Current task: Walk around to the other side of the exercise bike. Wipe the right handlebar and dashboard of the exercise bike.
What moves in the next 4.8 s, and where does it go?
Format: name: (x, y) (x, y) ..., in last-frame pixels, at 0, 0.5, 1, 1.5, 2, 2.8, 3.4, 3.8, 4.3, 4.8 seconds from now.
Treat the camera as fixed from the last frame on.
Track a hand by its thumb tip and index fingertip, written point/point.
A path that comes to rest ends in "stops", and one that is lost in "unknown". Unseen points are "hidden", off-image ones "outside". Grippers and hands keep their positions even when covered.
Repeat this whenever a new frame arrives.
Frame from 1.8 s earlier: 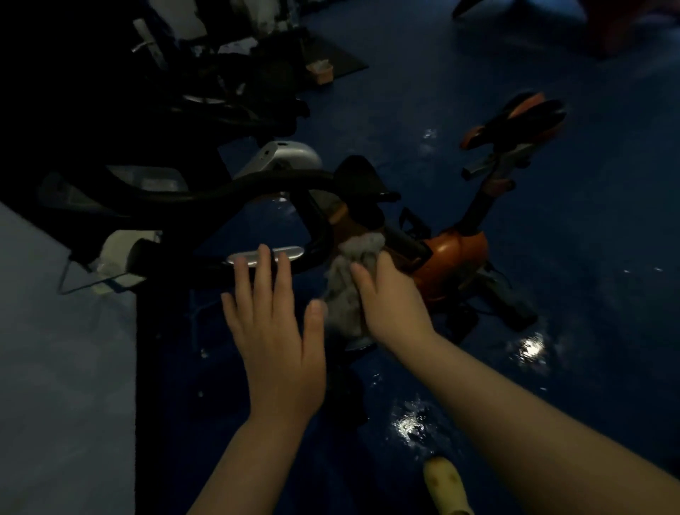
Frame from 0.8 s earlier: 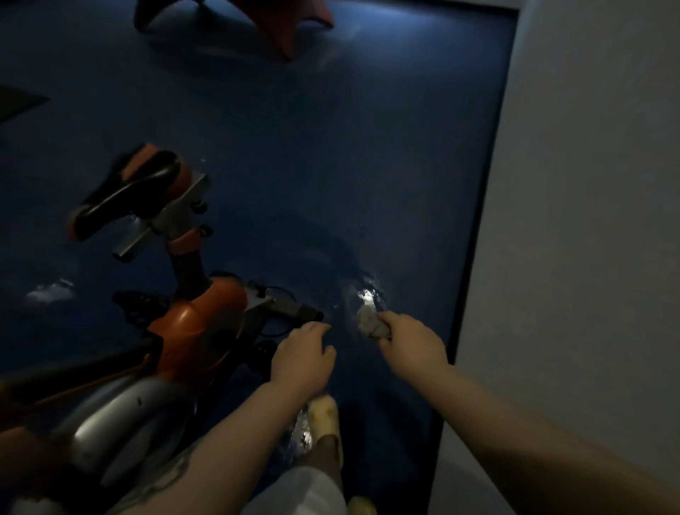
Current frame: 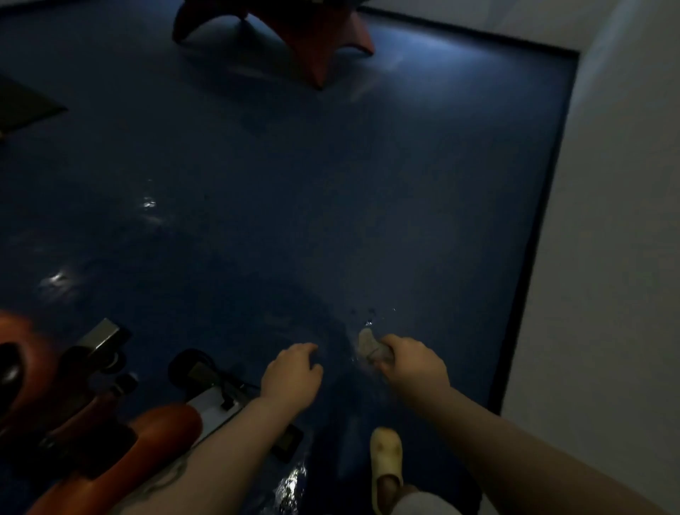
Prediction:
gray cleaning rag: (373, 347) (302, 244) (214, 190) (112, 174) outside outside outside outside hidden hidden
left hand: (318, 361)/(318, 344) (271, 271)/(264, 264) (192, 221)/(182, 222) (107, 208)/(95, 217) (7, 262)/(11, 270) outside outside outside unknown
right hand: (375, 353)/(380, 347) (306, 244)/(307, 241) (218, 188)/(220, 190) (116, 169)/(119, 172) outside outside outside outside unknown

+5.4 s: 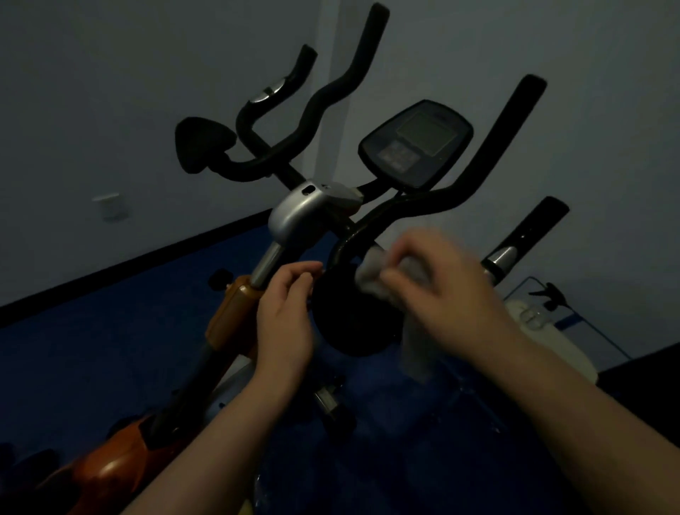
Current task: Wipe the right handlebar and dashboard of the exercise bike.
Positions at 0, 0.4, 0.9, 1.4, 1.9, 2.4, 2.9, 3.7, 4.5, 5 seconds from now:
gray cleaning rag: (395, 292) (347, 267) (386, 334) (426, 325) (395, 280) (388, 258) (444, 277) (525, 205) (474, 253) (407, 295)
left hand: (304, 273)/(324, 265) (325, 255)/(339, 274) (328, 258)/(339, 284) (371, 273)/(365, 259) (367, 254)/(366, 248) (376, 258)/(376, 253) (438, 251)/(431, 259) (432, 251)/(424, 259) (424, 234)/(430, 232) (341, 244)/(344, 239)
right hand: (382, 273)/(387, 267) (355, 248)/(359, 271) (399, 322)/(394, 325) (447, 285)/(444, 285) (374, 259)/(386, 255) (392, 279)/(391, 245) (458, 268)/(460, 275) (555, 174)/(533, 187) (476, 267)/(478, 241) (397, 282)/(402, 267)

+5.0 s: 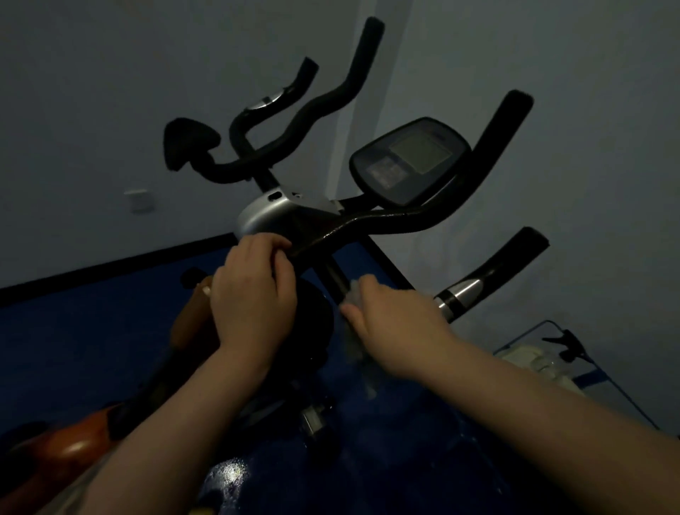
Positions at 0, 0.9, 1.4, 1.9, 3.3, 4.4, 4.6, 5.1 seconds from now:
gray cleaning rag: (355, 319) (360, 232) (357, 208) (317, 236) (414, 214) (485, 143) (509, 141) (495, 161)
left hand: (279, 253)/(287, 248) (277, 255)/(284, 251) (283, 257)/(279, 258) (254, 255)/(269, 264) (354, 195)/(368, 200) (407, 172)/(400, 201) stops
right hand: (343, 302)/(357, 287) (364, 191)/(382, 178) (354, 221)/(361, 197) (311, 226)/(316, 220) (420, 188)/(423, 183) (490, 130)/(495, 121) (530, 118)/(542, 119) (523, 145)/(521, 150)

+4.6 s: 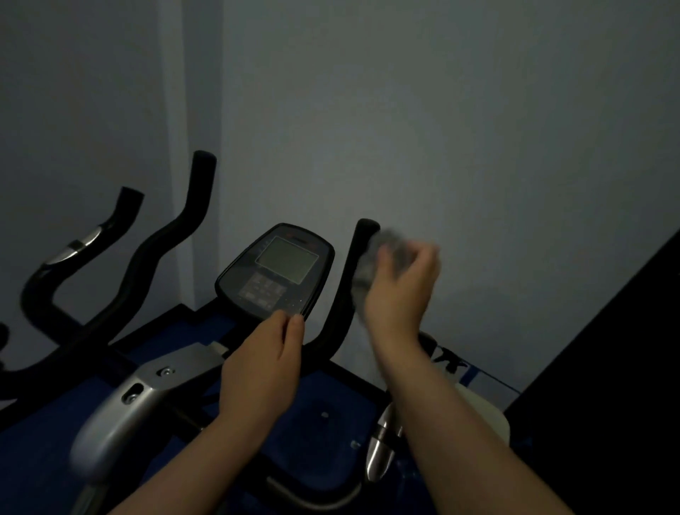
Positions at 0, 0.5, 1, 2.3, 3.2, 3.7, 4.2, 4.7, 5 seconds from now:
gray cleaning rag: (377, 265) (367, 275) (333, 284) (336, 285) (250, 390) (211, 406) (178, 423) (175, 413) (177, 444)
left hand: (298, 315)/(299, 340) (297, 315)/(300, 338) (291, 314)/(296, 338) (270, 306)/(287, 332) (122, 485)/(158, 483) (122, 492)/(157, 505) (118, 496)/(156, 506) (124, 497)/(161, 506) (129, 495)/(166, 502)
right hand: (386, 245)/(396, 246) (385, 258)/(384, 261) (329, 277)/(328, 269) (343, 294)/(335, 277) (230, 384)/(220, 380) (212, 421)/(198, 397) (164, 455)/(153, 440) (163, 439)/(168, 413) (150, 482)/(145, 463)

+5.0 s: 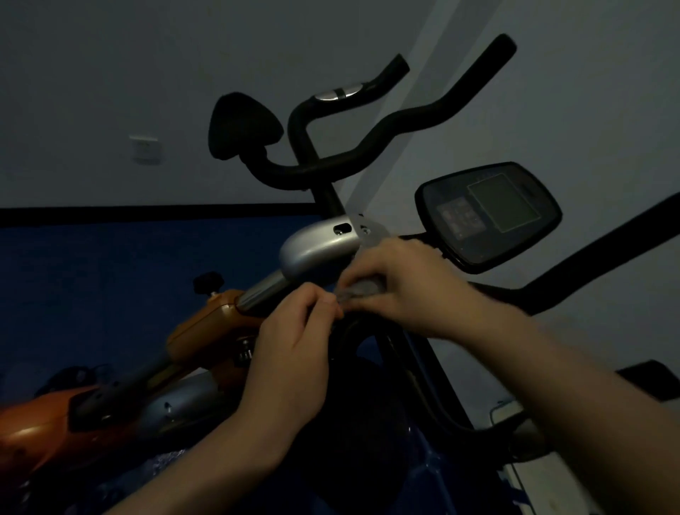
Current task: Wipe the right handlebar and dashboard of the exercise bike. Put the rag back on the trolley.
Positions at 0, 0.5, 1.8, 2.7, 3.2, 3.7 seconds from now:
gray cleaning rag: (361, 288) (364, 284) (472, 456) outside outside outside
left hand: (330, 295)/(342, 321) (331, 298)/(343, 322) (525, 400)/(512, 419) outside outside outside
right hand: (333, 299)/(333, 284) (338, 282)/(335, 270) (490, 469)/(477, 428) outside outside outside

